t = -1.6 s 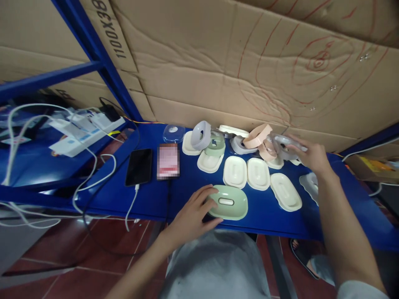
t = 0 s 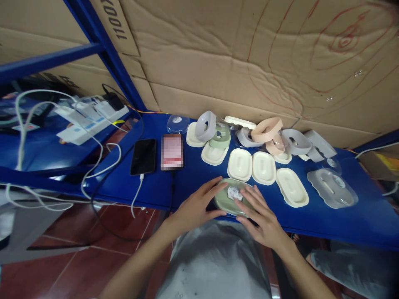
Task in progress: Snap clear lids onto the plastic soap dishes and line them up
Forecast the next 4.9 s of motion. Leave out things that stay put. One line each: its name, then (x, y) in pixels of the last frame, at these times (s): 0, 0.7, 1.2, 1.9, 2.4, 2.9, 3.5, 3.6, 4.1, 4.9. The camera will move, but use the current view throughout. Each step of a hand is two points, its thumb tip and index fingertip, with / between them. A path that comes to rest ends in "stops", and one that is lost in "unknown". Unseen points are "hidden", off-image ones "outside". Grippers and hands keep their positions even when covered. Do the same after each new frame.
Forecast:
green soap dish insert: (233, 199) (235, 199) (235, 198) (322, 198) (320, 188) stops
lavender soap dish insert: (206, 126) (206, 126) (206, 126) (206, 126) (206, 126) (206, 126) (209, 124) (215, 129) (235, 182) (233, 188)
cream soap dish base: (240, 164) (240, 164) (240, 164) (240, 164) (240, 164) (242, 165) (246, 179) (243, 181) (235, 196) hidden
clear lid with sticker: (234, 195) (236, 196) (236, 195) (324, 196) (321, 186) stops
left hand: (225, 214)/(228, 183) (224, 214)/(231, 193) (224, 212)/(231, 193) (224, 208)/(233, 187) (226, 206)/(232, 186) (218, 161)/(224, 147) (207, 139)/(206, 129) (208, 149)/(210, 137) (211, 194)/(227, 186) (218, 194)/(221, 188)
right hand: (240, 217)/(235, 203) (242, 219)/(241, 200) (242, 217)/(242, 198) (320, 208)/(342, 202) (315, 194)/(335, 188) (233, 201)/(230, 181) (241, 198)/(235, 194) (244, 202)/(235, 197) (246, 203)/(248, 186) (240, 210)/(234, 198)

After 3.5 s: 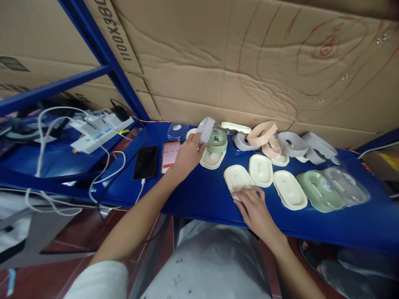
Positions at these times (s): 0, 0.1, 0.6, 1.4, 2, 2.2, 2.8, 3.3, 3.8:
lavender soap dish insert: (205, 130) (209, 135) (230, 185) (229, 191) (231, 188) stops
cream soap dish base: (239, 181) (236, 183) (228, 200) hidden hidden hidden hidden hidden hidden
clear lid with sticker: (218, 135) (218, 135) (218, 135) (218, 135) (217, 132) (220, 133) (231, 160) (233, 185) (233, 184)
left hand: (204, 145)/(203, 135) (203, 153)/(205, 142) (207, 197)/(223, 189) (214, 197)/(218, 191) (219, 132)/(217, 126) (216, 134)/(213, 130) (219, 168)/(215, 160) (221, 195)/(225, 183) (221, 198)/(227, 181)
right hand: (237, 201)/(231, 197) (240, 204)/(231, 200) (242, 206)/(243, 188) (237, 213)/(230, 201) (240, 207)/(232, 196) (241, 208)/(233, 197) (242, 206)/(247, 183) (243, 205)/(244, 185) (242, 205)/(242, 185)

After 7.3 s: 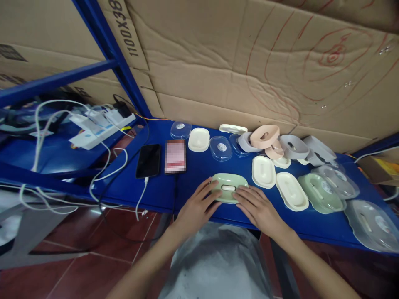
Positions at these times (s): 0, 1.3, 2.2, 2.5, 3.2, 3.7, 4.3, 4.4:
green soap dish insert: (229, 188) (225, 189) (215, 173) (222, 155) (218, 147) stops
pink soap dish insert: (264, 136) (264, 136) (264, 136) (264, 136) (270, 137) (252, 184) (234, 193) (234, 193)
cream soap dish base: (264, 172) (264, 172) (266, 170) (255, 183) (232, 198) (232, 197) (233, 209) (233, 209)
clear lid with sticker: (221, 148) (226, 183) (216, 170) (222, 152) (218, 144) stops
left hand: (219, 203)/(224, 194) (218, 200)/(215, 184) (213, 185)/(209, 177) (221, 168)/(217, 157) (226, 211)/(227, 207) (222, 208)/(227, 199) stops
right hand: (240, 206)/(231, 197) (237, 204)/(227, 190) (254, 196)/(256, 179) (248, 211)/(243, 199) (264, 148)/(261, 142) (262, 202)/(258, 192) (242, 213)/(234, 199) (242, 213)/(234, 199)

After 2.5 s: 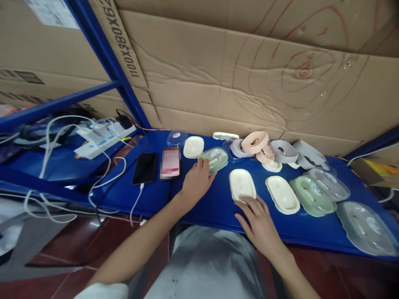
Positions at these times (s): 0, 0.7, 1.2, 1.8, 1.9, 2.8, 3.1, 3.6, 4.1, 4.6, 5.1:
green soap dish insert: (214, 161) (210, 154) stops
pink soap dish insert: (254, 142) (258, 142) (242, 188) (224, 197) (223, 196) (224, 197) (224, 197) (221, 199) stops
cream soap dish base: (243, 186) (220, 200) (220, 199) (220, 211) (220, 211) hidden hidden hidden hidden hidden hidden
cream soap dish base: (226, 135) (226, 135) (226, 135) (226, 135) (226, 135) (220, 139) (227, 136) (235, 178) (227, 175) stops
clear lid with sticker: (214, 158) (201, 148) stops
clear lid with sticker: (232, 153) (232, 153) (232, 153) (232, 153) (232, 153) (232, 153) (232, 153) (232, 153) (231, 148) (234, 151) (221, 194)
left hand: (213, 173)/(209, 163) (217, 215)/(217, 210) (213, 212)/(218, 202) (214, 210)/(218, 200) (214, 211)/(217, 201) (213, 210)/(219, 202) (213, 210)/(219, 203) (214, 213)/(216, 206) (214, 215)/(216, 207) (214, 215)/(215, 207) (214, 215)/(211, 187)
right hand: (238, 215)/(234, 203) (253, 152)/(250, 147) (252, 205)/(248, 195) (232, 216)/(223, 202) (233, 217)/(224, 203) (229, 143)/(229, 136) (235, 146)/(234, 143) (246, 193)/(243, 188) (232, 159)/(235, 148) (238, 156)/(239, 150) (241, 211)/(233, 194)

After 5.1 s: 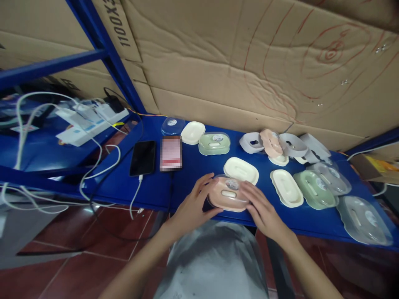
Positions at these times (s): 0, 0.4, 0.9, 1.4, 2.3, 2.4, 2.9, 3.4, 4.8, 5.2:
pink soap dish insert: (228, 195) (228, 196) (208, 180) (221, 151) stops
lavender soap dish insert: (252, 143) (252, 143) (252, 143) (252, 143) (252, 143) (252, 143) (237, 160) (215, 187) (216, 191) (220, 191)
cream soap dish base: (193, 133) (193, 133) (193, 133) (193, 133) (208, 148) (216, 173) (214, 196) (205, 207) hidden hidden
clear lid with sticker: (229, 189) (229, 193) (208, 177) (222, 148) stops
clear lid with sticker: (173, 126) (173, 126) (173, 126) (173, 126) (173, 126) (173, 126) (173, 126) (173, 126) (176, 124) (218, 185)
left hand: (219, 208)/(219, 181) (220, 208)/(223, 183) (212, 198)/(216, 183) (203, 181)/(209, 168) (199, 163)/(198, 160) (204, 186)/(204, 183) (208, 210)/(204, 197) (207, 208)/(208, 190) (186, 128)/(174, 118) (209, 200)/(221, 181)
right hand: (248, 206)/(241, 189) (240, 213)/(236, 195) (224, 190)/(211, 177) (232, 164)/(232, 148) (267, 188)/(263, 174) (264, 172)/(261, 160) (244, 173)/(239, 165) (212, 209)/(203, 201) (226, 214)/(217, 198) (230, 209)/(242, 182)

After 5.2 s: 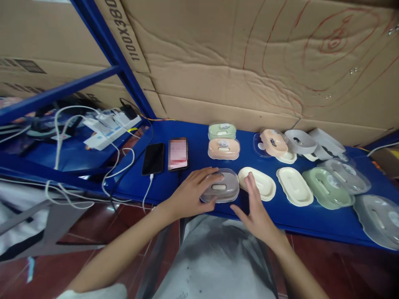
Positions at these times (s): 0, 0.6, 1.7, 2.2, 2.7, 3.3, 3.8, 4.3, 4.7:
lavender soap dish insert: (220, 187) (222, 188) (225, 190) (202, 144) (195, 129) stops
pink soap dish insert: (274, 143) (274, 143) (274, 143) (274, 143) (274, 143) (274, 143) (274, 143) (273, 143) (268, 166)
cream soap dish base: (258, 184) (258, 184) (258, 184) (258, 184) (260, 182) (246, 189) (235, 194) stops
clear lid with sticker: (220, 182) (221, 185) (224, 186) (201, 140) (195, 125) stops
clear lid with sticker: (261, 145) (261, 145) (261, 145) (261, 145) (261, 145) (260, 149) (253, 173) (249, 171) (249, 171)
left hand: (212, 197)/(224, 178) (220, 204)/(226, 182) (225, 206)/(233, 183) (203, 157)/(204, 132) (196, 137)/(197, 118) (231, 207)/(239, 201) (223, 204)/(224, 202) (222, 206)/(223, 203) (225, 207)/(228, 191)
right hand: (234, 206)/(244, 179) (234, 204)/(232, 185) (234, 206)/(232, 188) (236, 206)/(237, 185) (244, 202)/(241, 185) (258, 161)/(257, 157) (272, 176)/(270, 169) (275, 157)/(275, 150) (279, 178)/(279, 170)

